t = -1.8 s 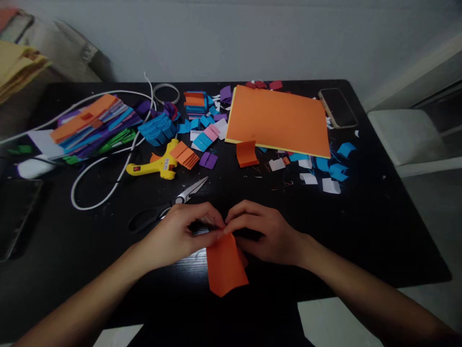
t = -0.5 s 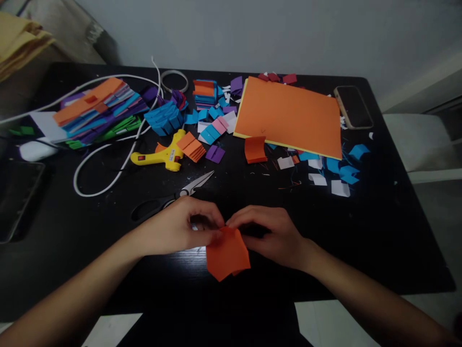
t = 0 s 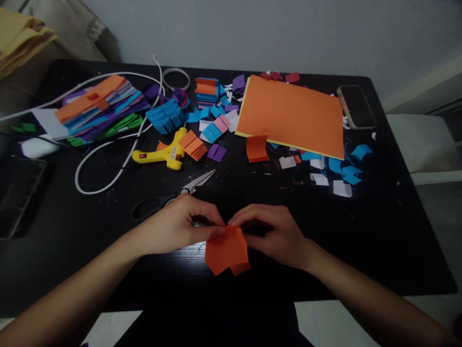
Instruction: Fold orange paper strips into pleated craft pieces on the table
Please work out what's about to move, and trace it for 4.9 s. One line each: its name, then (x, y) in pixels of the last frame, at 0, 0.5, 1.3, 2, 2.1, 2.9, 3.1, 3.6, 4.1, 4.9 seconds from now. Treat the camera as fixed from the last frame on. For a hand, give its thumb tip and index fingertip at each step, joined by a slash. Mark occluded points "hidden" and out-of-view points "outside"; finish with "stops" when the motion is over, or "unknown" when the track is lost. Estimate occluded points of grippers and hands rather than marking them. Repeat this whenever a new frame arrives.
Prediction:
folded orange paper strip: (227, 249) (229, 250) (230, 253) (226, 261) (224, 263) (228, 275) (226, 275) (221, 262) (224, 257) (229, 246)
left hand: (226, 232)/(225, 237) (223, 233)/(226, 237) (229, 235)/(227, 240) (227, 236)/(226, 242) (226, 236)/(226, 243) (226, 243)/(227, 247) (226, 241)/(228, 245) (230, 237)/(229, 241) (217, 231)/(229, 238) (222, 214)/(229, 222)
right hand: (231, 241)/(231, 231) (232, 240)/(230, 231) (231, 241)/(228, 233) (230, 242)/(227, 232) (230, 244)/(227, 234) (228, 248)/(226, 239) (229, 248)/(226, 238) (229, 245)/(227, 234) (230, 241)/(228, 233) (235, 226)/(236, 218)

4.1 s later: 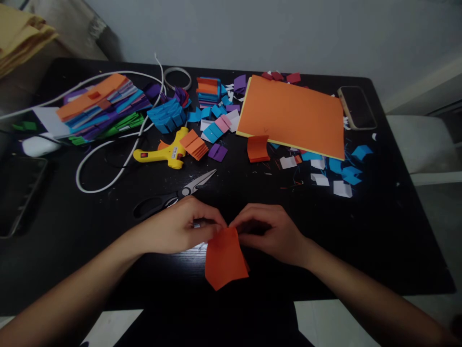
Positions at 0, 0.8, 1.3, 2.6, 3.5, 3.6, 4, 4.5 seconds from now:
folded orange paper strip: (225, 256) (230, 245) (239, 251) (248, 241) (247, 237) (243, 234) (237, 231) (236, 235)
left hand: (218, 230)/(229, 237) (223, 214)/(230, 221) (231, 223)/(228, 226) (230, 214)/(232, 211) (230, 213)/(232, 207) (229, 212)/(230, 205) (228, 212)/(229, 207) (229, 214)/(231, 210)
right hand: (231, 240)/(229, 232) (236, 225)/(237, 217) (238, 223)/(235, 218) (237, 219)/(232, 217) (236, 223)/(235, 213) (238, 218)/(235, 212) stops

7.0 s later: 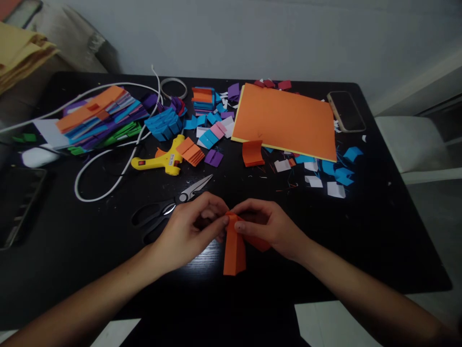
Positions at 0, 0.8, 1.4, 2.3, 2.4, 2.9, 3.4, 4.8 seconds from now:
folded orange paper strip: (237, 242) (232, 239) (233, 233) (233, 230) stops
right hand: (232, 228)/(230, 214) (232, 223)/(233, 219) (233, 217)/(235, 216) (235, 217)/(233, 210) (235, 216)/(234, 210) (235, 216)/(235, 210) (240, 214)/(234, 205) (236, 215)/(235, 209)

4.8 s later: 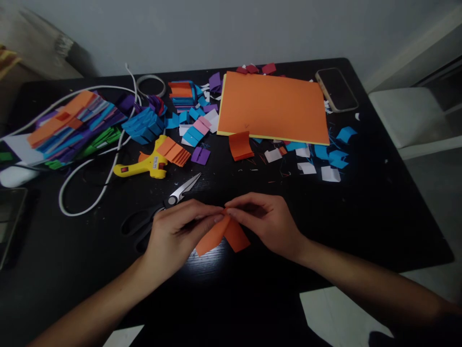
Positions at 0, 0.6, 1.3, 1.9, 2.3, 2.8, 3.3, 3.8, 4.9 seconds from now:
left hand: (219, 218)/(225, 214) (217, 214)/(220, 211) (217, 214)/(220, 210) (219, 215)/(223, 213) (220, 217)/(224, 214) (222, 215)/(222, 219) (221, 213)/(219, 222) (220, 209)/(219, 216) (223, 215)/(222, 222)
right hand: (226, 213)/(224, 207) (225, 214)/(225, 213) (230, 213)/(228, 213) (226, 214)/(227, 214) stops

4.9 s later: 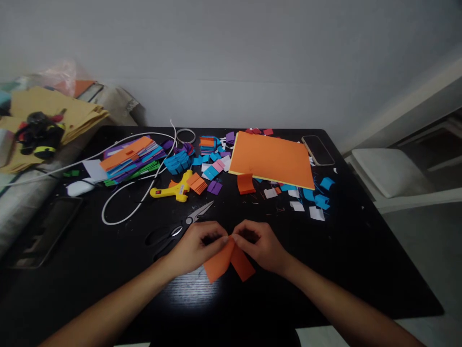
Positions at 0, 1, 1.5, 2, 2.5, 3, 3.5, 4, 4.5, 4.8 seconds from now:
folded orange paper strip: (229, 255) (232, 250) (237, 255) (232, 255) (234, 266) (237, 263) (229, 258) (226, 255) (231, 257) (231, 254)
left hand: (230, 237)/(227, 245) (222, 232)/(226, 225) (217, 257)/(241, 258) (219, 264)/(228, 268) (215, 272)/(230, 273) (222, 255)/(232, 245) (225, 252)/(229, 245) (226, 250)/(227, 248) stops
right hand: (232, 236)/(232, 240) (234, 241)/(230, 229) (232, 243)/(233, 230) (230, 247)/(229, 233) (230, 253)/(239, 249) (229, 253)/(231, 246) (231, 253)/(234, 249) (236, 249)/(232, 241) (236, 252)/(235, 248) (232, 250)/(234, 246)

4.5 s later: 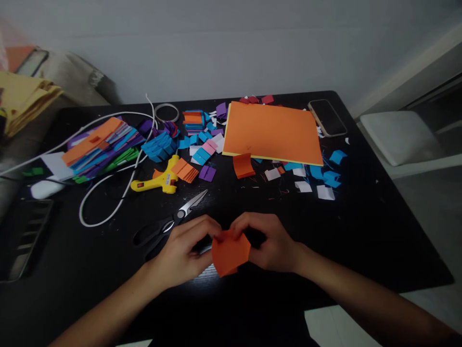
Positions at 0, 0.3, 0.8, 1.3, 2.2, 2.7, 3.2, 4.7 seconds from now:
folded orange paper strip: (230, 252) (229, 248) (227, 237) (228, 234) (227, 230) (227, 228) (226, 228) (231, 226)
left hand: (223, 244)/(224, 243) (222, 243)/(223, 241) (224, 230)/(219, 231) (226, 227)/(219, 228) (225, 229)/(222, 218) (224, 228)/(221, 222) (224, 231)/(221, 222) (208, 221)/(217, 211)
right hand: (236, 245)/(234, 241) (231, 243)/(233, 239) (228, 236)/(232, 228) (228, 234)/(231, 224) (228, 236)/(234, 223) (230, 230)/(233, 220) (228, 234)/(232, 220) (228, 232)/(230, 228)

